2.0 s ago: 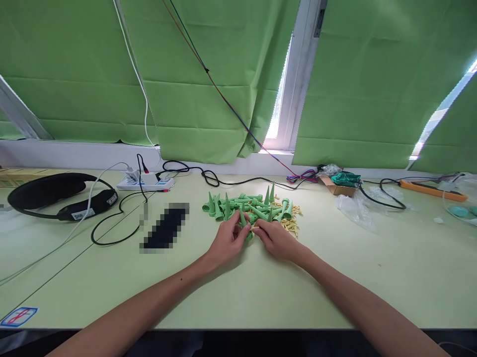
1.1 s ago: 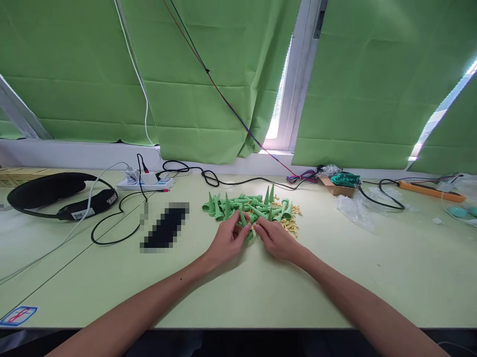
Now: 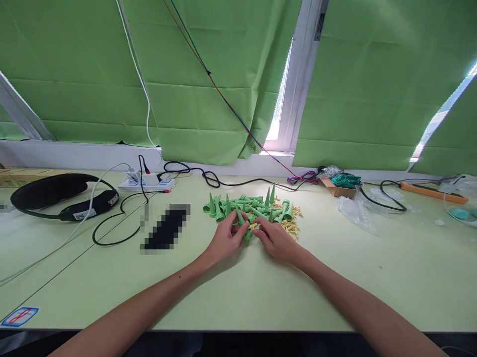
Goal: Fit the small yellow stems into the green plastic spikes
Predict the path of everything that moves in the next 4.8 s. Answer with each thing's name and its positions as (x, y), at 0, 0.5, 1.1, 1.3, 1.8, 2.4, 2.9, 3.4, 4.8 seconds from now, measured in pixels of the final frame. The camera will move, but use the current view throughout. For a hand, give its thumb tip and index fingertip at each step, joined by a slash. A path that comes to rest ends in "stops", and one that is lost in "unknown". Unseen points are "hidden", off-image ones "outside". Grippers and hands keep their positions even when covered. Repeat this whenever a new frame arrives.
left hand: (251, 223)/(247, 223) (254, 228)/(251, 228) (255, 230)/(252, 230) (254, 227)/(252, 228) (252, 227)/(250, 225) (252, 228)/(251, 224) (252, 227)/(250, 224) (253, 227)/(251, 225) (257, 237)/(254, 229)
right hand: (255, 230)/(252, 230) (254, 227)/(263, 239) (256, 226)/(265, 240) (255, 227)/(255, 229) (256, 232)/(254, 232) (255, 229)/(264, 239) (255, 230)/(264, 238) (254, 228)/(265, 240) (254, 232)/(265, 245)

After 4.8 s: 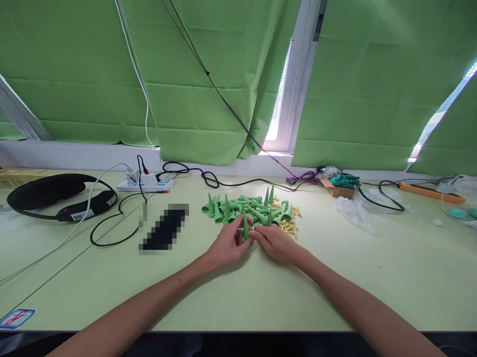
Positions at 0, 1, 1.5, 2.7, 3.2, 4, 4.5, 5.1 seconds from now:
green plastic spike: (246, 230) (245, 229) (246, 229) (253, 233) (256, 234) (248, 227) (252, 225) (252, 222)
left hand: (256, 237)/(253, 229) (254, 234)/(251, 228) (254, 232)/(251, 228) (251, 222)/(246, 238) (256, 232)/(246, 239) (247, 216)/(253, 241) (255, 230)/(250, 237) (252, 225)/(250, 222)
right hand: (252, 232)/(263, 245) (254, 230)/(263, 242) (254, 226)/(260, 238) (261, 218)/(264, 229) (261, 218)/(267, 235) (258, 223)/(263, 236) (259, 222)/(267, 234) (258, 222)/(266, 233)

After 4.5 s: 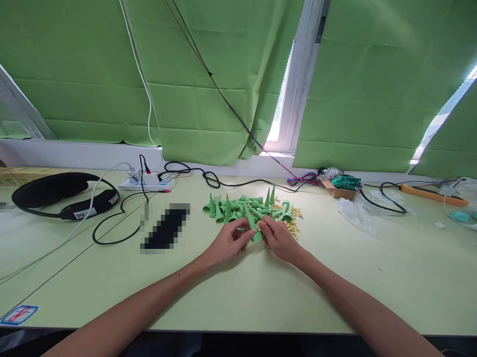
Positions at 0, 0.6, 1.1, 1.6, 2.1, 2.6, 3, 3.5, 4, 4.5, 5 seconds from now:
left hand: (256, 231)/(251, 237) (253, 226)/(251, 222) (246, 216)/(247, 250) (249, 218)/(252, 241) (255, 229)/(252, 224) (256, 229)/(251, 220) (251, 219)/(251, 238) (250, 219)/(251, 240) (251, 224)/(247, 238) (254, 229)/(244, 235) (254, 232)/(247, 235)

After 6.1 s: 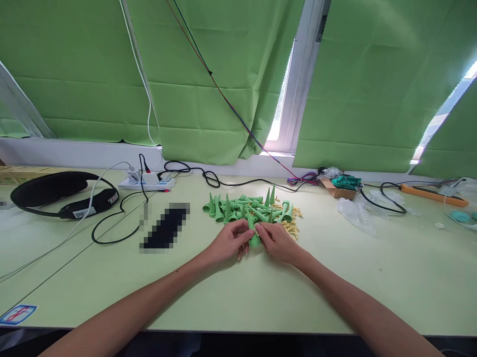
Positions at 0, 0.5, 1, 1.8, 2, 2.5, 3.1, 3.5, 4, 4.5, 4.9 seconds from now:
left hand: (258, 231)/(248, 238) (257, 229)/(248, 238) (256, 226)/(252, 233) stops
right hand: (256, 227)/(267, 240) (256, 228)/(266, 242) (253, 229)/(266, 238) (249, 243)/(260, 247) stops

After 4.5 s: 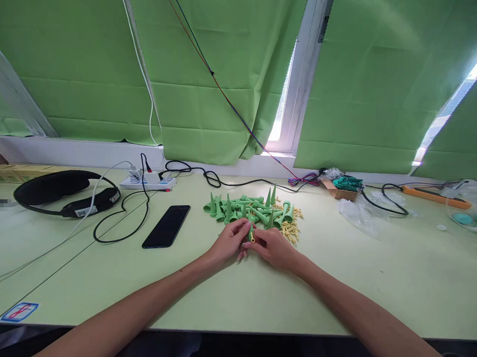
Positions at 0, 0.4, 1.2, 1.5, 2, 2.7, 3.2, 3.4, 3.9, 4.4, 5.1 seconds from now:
green plastic spike: (250, 236) (248, 237) (248, 238) (248, 237) (249, 237) (248, 248) (249, 249) (251, 251) (252, 248) stops
small yellow stem: (253, 239) (251, 239) (251, 240) (251, 239) (253, 239) (257, 249) (257, 250) (260, 252) (260, 250) stops
left hand: (253, 223)/(254, 233) (255, 224)/(254, 234) (257, 225)/(250, 236) (257, 226)/(248, 237) (254, 224)/(251, 235) (255, 234)/(253, 232) (257, 232)/(256, 242) (258, 233)/(256, 246) (265, 256)/(262, 246) (260, 235)/(259, 237) (260, 236)/(259, 241)
right hand: (246, 244)/(263, 249) (247, 244)/(263, 250) (247, 244)/(262, 248) (247, 245)/(263, 249) (247, 242)/(264, 247) (269, 213)/(276, 227) (281, 204)/(280, 215) (282, 203)/(282, 211) (286, 213)/(285, 214) (286, 217)/(283, 218) (276, 218)/(272, 218)

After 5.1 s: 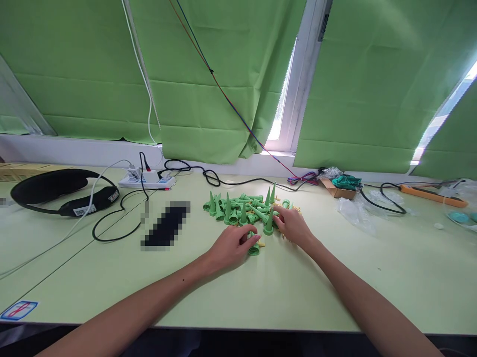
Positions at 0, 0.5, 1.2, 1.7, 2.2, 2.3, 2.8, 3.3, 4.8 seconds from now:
right hand: (275, 217)/(271, 217) (275, 217)/(271, 219) (276, 218)/(274, 220) (275, 218)/(273, 220) (275, 220)/(274, 224) (275, 220)/(274, 223) (275, 220)/(276, 226) stops

